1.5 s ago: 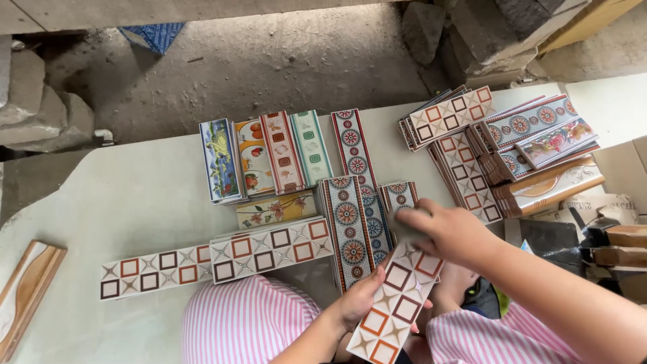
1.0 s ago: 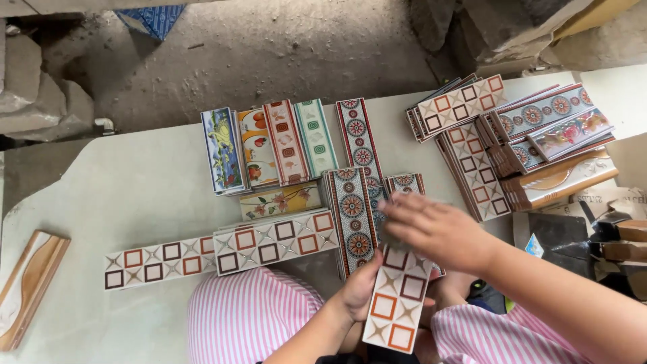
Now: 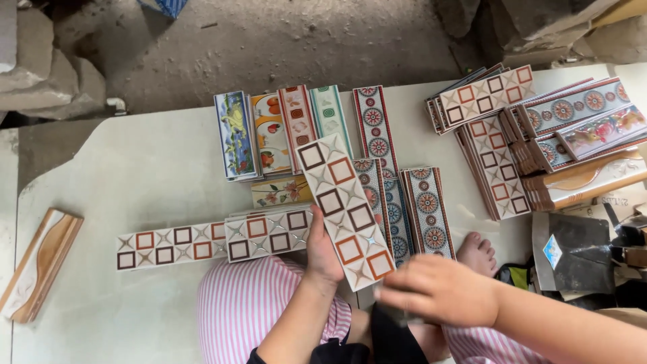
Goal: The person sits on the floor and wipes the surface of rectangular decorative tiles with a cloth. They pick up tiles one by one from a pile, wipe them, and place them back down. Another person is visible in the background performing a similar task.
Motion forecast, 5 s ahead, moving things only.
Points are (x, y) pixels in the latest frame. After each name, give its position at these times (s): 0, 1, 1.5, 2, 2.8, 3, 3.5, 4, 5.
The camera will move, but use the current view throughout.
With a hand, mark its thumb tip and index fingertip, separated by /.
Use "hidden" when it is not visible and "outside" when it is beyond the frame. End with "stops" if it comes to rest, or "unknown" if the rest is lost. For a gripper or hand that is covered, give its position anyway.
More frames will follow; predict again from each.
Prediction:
grey wiping cloth: (396, 308) (403, 290) (392, 290) (386, 261) (282, 260) (258, 254) (253, 254) (263, 251) (294, 229)
tile with squares and stars: (346, 212) (374, 227) (376, 235) (396, 248) (195, 241) (164, 246) (174, 242) (169, 247) (170, 247)
left hand: (316, 206)/(356, 187) (347, 216)/(395, 212) (349, 224)/(395, 219) (368, 231)/(405, 242) (180, 246)/(186, 228) (160, 254)/(149, 250) (178, 244)/(155, 252) (193, 265)/(176, 215) (221, 254)/(221, 253)
right hand: (401, 303)/(378, 293) (415, 288)/(394, 278) (394, 281)/(380, 272) (402, 268)/(376, 258) (245, 238)/(263, 229) (240, 230)/(262, 221) (221, 233)/(257, 225) (236, 225)/(265, 218) (272, 206)/(290, 203)

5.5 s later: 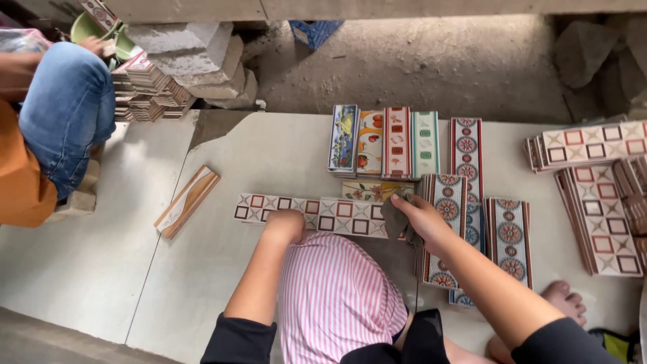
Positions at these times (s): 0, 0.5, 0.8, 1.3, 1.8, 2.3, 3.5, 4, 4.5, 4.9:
grey wiping cloth: (398, 217) (446, 207) (548, 183) (575, 206) (609, 236) outside (514, 263) (470, 290) (492, 268) (606, 232)
tile with squares and stars: (605, 219) (605, 219) (605, 219) (605, 219) (601, 210) (600, 194) (480, 270) (479, 269) (477, 268) (520, 314)
left hand: (298, 235)/(299, 228) (333, 272)/(329, 272) (469, 245)/(474, 246) (498, 226)/(490, 205) (494, 226)/(485, 208) (489, 218)/(490, 203) (439, 248)/(482, 224) (438, 239)/(456, 213) (446, 247)/(468, 263) (484, 278)/(559, 324)
right hand: (390, 193)/(400, 198) (425, 192)/(432, 189) (560, 193)/(539, 185) (583, 244)/(617, 250) (583, 248)/(620, 252) (583, 245)/(626, 247) (495, 283)/(497, 229) (494, 298)/(454, 250) (511, 270)/(482, 233) (573, 267)/(566, 225)

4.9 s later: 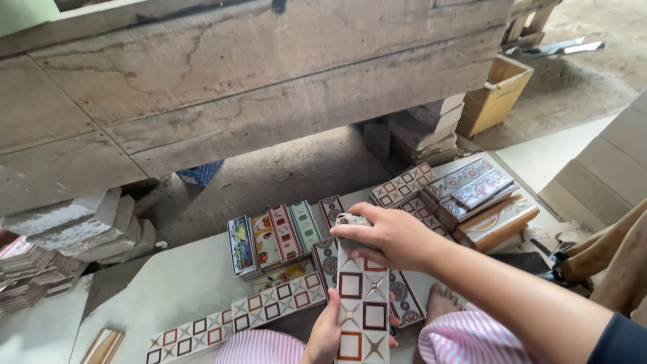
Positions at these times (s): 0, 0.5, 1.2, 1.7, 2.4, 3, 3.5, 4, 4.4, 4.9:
grey wiping cloth: (353, 229) (385, 200) (399, 195) (352, 255) (355, 225) (353, 225) (352, 220) (337, 245) (295, 249) (310, 276)
tile with squares and stars: (363, 303) (377, 301) (360, 301) (360, 310) (371, 300) (378, 304) (373, 308) (342, 311) (333, 293) (312, 293)
left hand: (334, 290)/(390, 299) (350, 294)/(392, 288) (332, 286)/(384, 290) (332, 288)/(386, 297) (342, 297)/(393, 301) (349, 296)/(402, 309) (347, 303)/(378, 289) (319, 294)/(329, 285) (312, 300)/(362, 293) (295, 292)/(321, 297)
right hand: (353, 254)/(335, 233) (381, 195)/(376, 186) (416, 174)/(409, 171) (347, 253)/(344, 213) (349, 225)/(373, 226) (349, 214)/(376, 225) (340, 246)/(346, 202) (334, 287)/(306, 273) (306, 297)/(286, 262) (297, 318)/(294, 264)

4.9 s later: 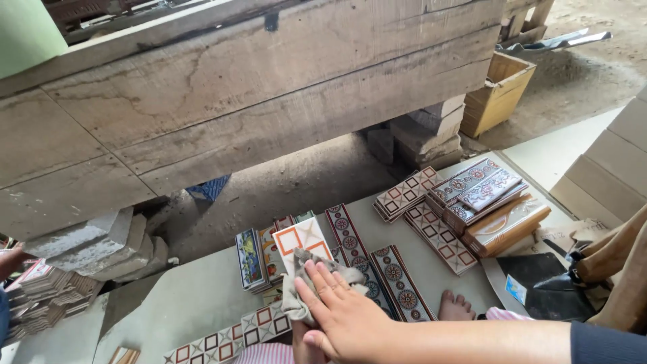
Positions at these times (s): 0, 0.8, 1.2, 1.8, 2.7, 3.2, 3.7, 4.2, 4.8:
grey wiping cloth: (315, 286) (338, 303) (332, 257) (358, 318) (329, 346) (352, 302) (372, 231) (372, 221) (326, 291)
tile with squares and stars: (321, 301) (320, 300) (352, 313) (327, 294) (304, 299) (380, 318) (382, 316) (362, 312) (364, 308)
left hand: (304, 301)/(331, 305) (309, 309)/(305, 290) (316, 301)/(338, 282) (297, 300)/(329, 282) (274, 301)/(314, 274) (340, 300)/(362, 284) (351, 312)/(378, 299) (331, 301)/(375, 287) (319, 314)/(338, 295)
right hand: (304, 329)/(299, 275) (320, 357)/(312, 303) (342, 293)/(324, 257) (356, 342)/(332, 310) outside/(302, 346) (312, 283)/(303, 242) (356, 192)/(381, 214) (363, 201)/(359, 205) (331, 310)/(312, 260)

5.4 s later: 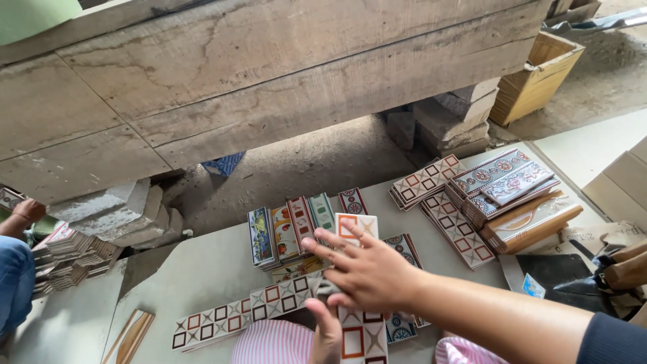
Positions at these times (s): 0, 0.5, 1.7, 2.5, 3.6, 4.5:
grey wiping cloth: (330, 287) (356, 249) (316, 295) (310, 320) (386, 266) (306, 311)
tile with squares and stars: (361, 296) (362, 302) (309, 281) (316, 286) (356, 309) (202, 332)
left hand: (308, 305)/(341, 270) (338, 315)/(370, 277) (284, 282)/(321, 264) (283, 282)/(318, 256) (356, 314)/(363, 275) (209, 333)/(196, 336)
right hand: (325, 304)/(338, 276) (329, 235)/(352, 226) (323, 323)/(306, 296) (312, 336)/(289, 321) (357, 211)/(383, 224) (290, 303)/(297, 304)

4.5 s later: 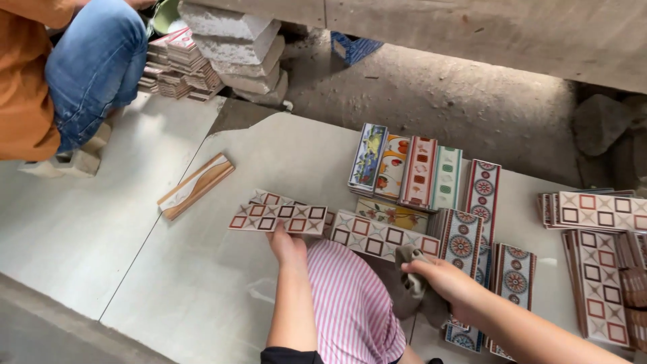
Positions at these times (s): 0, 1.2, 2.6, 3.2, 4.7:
grey wiping cloth: (417, 287) (380, 243) (562, 315) (566, 334) (621, 323)
tile with squares and stars: (600, 287) (600, 287) (600, 287) (604, 282) outside
left hand: (283, 221)/(269, 215) (294, 232)/(320, 202) (481, 282)/(483, 242) (503, 288)/(498, 254) (523, 348)/(558, 329)
right hand: (403, 267)/(407, 271) (379, 260)/(374, 220) (574, 296)/(598, 321) (577, 315)/(609, 333) (629, 324)/(632, 329)

